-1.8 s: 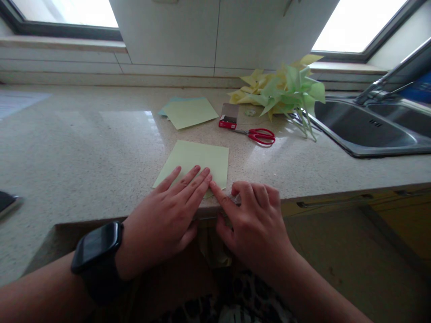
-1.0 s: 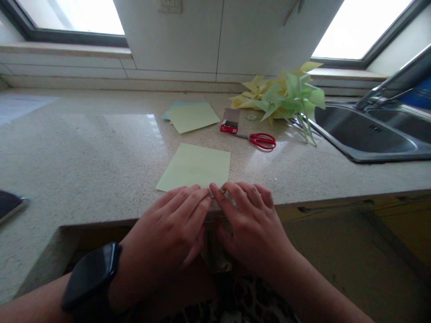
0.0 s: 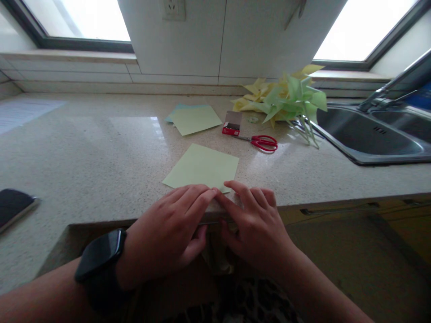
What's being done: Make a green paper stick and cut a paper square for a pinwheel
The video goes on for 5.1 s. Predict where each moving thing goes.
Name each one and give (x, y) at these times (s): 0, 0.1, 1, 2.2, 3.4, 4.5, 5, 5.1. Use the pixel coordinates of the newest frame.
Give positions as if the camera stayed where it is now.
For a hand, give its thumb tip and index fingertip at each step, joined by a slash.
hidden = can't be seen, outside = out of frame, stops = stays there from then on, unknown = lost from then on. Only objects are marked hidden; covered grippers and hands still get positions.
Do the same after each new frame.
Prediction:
light green paper sheet: (203, 171) (203, 171) (203, 170) (204, 169) (218, 175) (218, 173) stops
left hand: (202, 224)/(219, 197) (201, 223)/(218, 193) (200, 218)/(215, 195) (202, 213)/(209, 193) (206, 218)/(217, 198) (213, 220)/(221, 197) (213, 215)/(222, 193) (214, 215)/(222, 193)
right hand: (221, 219)/(214, 190) (222, 217)/(213, 189) (214, 216)/(211, 181) (217, 218)/(212, 185) (228, 218)/(222, 199) (235, 216)/(226, 198) (237, 211)/(227, 194) (237, 211)/(227, 193)

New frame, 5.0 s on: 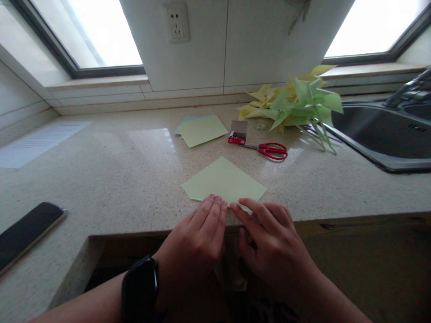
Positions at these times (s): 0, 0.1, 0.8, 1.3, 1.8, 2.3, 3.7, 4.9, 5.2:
light green paper sheet: (223, 184) (223, 184) (221, 183) (220, 182) (220, 182) (220, 182) (217, 177) (225, 188) (225, 188)
left hand: (219, 230)/(228, 207) (220, 230)/(228, 206) (222, 231)/(228, 202) (212, 228)/(219, 202) (213, 229)/(220, 200) (213, 229)/(221, 199) (218, 230)/(220, 195) (216, 229)/(225, 203) (219, 230)/(226, 207)
right hand: (244, 226)/(232, 208) (244, 226)/(232, 207) (234, 231)/(230, 204) (238, 229)/(228, 204) (234, 227)/(228, 198) (234, 226)/(228, 203) (229, 227)/(226, 201) (240, 233)/(232, 207) (246, 231)/(234, 211)

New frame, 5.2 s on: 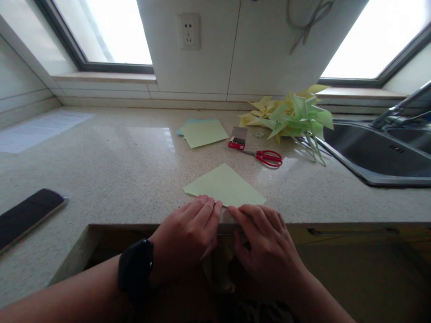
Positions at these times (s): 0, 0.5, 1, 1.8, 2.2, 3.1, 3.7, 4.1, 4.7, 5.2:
light green paper sheet: (224, 188) (225, 188) (225, 187) (226, 186) (226, 185) (223, 181) (223, 180) (223, 180) (219, 188) (220, 186)
left hand: (215, 227)/(223, 206) (214, 225)/(223, 202) (214, 224)/(224, 200) (215, 226)/(225, 197) (215, 227)/(226, 198) (217, 227)/(225, 195) (211, 208)/(210, 191) (211, 209)/(211, 189) (197, 204)/(201, 206) (193, 200)/(200, 205)
right hand: (240, 229)/(231, 210) (239, 223)/(230, 206) (241, 224)/(232, 204) (236, 227)/(232, 204) (236, 226)/(233, 203) (233, 223)/(233, 195) (228, 224)/(233, 193) (221, 224)/(233, 192) (236, 222)/(232, 201) (237, 215)/(231, 202)

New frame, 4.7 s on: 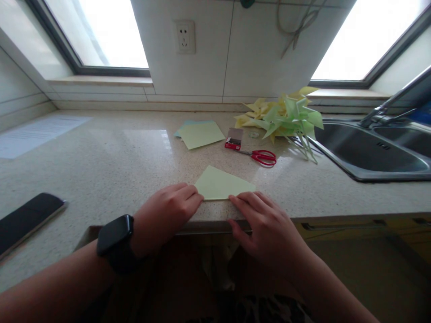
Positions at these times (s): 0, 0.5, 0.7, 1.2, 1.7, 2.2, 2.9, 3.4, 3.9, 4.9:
light green paper sheet: (217, 187) (217, 185) (218, 185) (219, 186) (219, 185) (221, 201) (220, 205) (219, 204) (221, 206) (228, 229)
left hand: (195, 203)/(200, 205) (191, 199)/(198, 204) (191, 201)/(197, 206) (194, 199)/(199, 202) (195, 201)/(199, 203) (204, 227)/(202, 226) (197, 227)/(203, 227) (193, 227)/(204, 225) (206, 225)/(205, 224) (214, 249)/(207, 262)
right hand: (234, 219)/(229, 199) (234, 212)/(228, 200) (234, 211)/(227, 201) (235, 210)/(226, 203) (236, 209)/(228, 197) (240, 224)/(237, 221) (244, 226)/(236, 220) (247, 225)/(237, 220) (244, 221)/(240, 222) (258, 240)/(256, 248)

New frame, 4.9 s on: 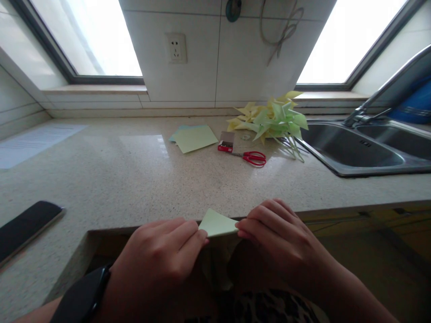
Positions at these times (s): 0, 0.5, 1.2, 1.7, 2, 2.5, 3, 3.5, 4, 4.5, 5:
light green paper sheet: (218, 225) (243, 243) (250, 259) (246, 257) (228, 237) (220, 233) (213, 230) (209, 227) (211, 230) (211, 225) (214, 225)
left hand: (206, 243)/(199, 256) (215, 254)/(213, 269) (228, 257)/(212, 267) (227, 257)/(220, 265) (222, 235)/(237, 250) (207, 234)/(234, 247) (230, 258)/(224, 251) (225, 250)/(219, 245) (227, 254)/(223, 250) (226, 246)/(224, 244) (222, 245)/(225, 242)
right hand: (244, 233)/(244, 241) (248, 222)/(253, 188) (258, 216)/(236, 216) (227, 231)/(219, 234) (233, 224)/(227, 228) (230, 222)/(229, 230) (222, 229)/(228, 235) (219, 230)/(212, 225) (218, 229)/(219, 236) (216, 226)/(221, 231) (219, 220)/(215, 229)

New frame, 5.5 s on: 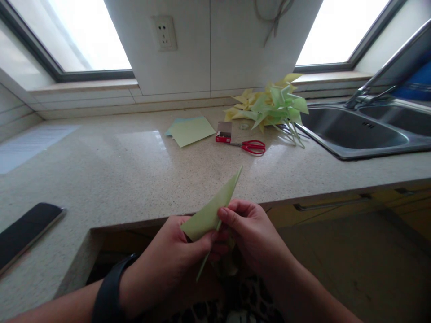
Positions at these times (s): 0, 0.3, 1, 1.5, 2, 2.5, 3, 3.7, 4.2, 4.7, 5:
left hand: (227, 236)/(230, 239) (230, 236)/(232, 241) (234, 236)/(235, 246) (230, 239)/(234, 255) (225, 237)/(225, 251) (227, 237)/(223, 257) (223, 234)/(220, 257) (222, 238)/(223, 262) (227, 230)/(233, 250) (224, 232)/(230, 256) (224, 232)/(231, 252)
right hand: (218, 209)/(224, 218) (217, 210)/(228, 218) (227, 200)/(225, 206) (225, 202)/(230, 213) (221, 203)/(223, 208) (224, 206)/(219, 207) (219, 206)/(219, 210) (218, 206)/(226, 212) (220, 213)/(208, 205) (213, 214)/(211, 220) (212, 214)/(219, 221)

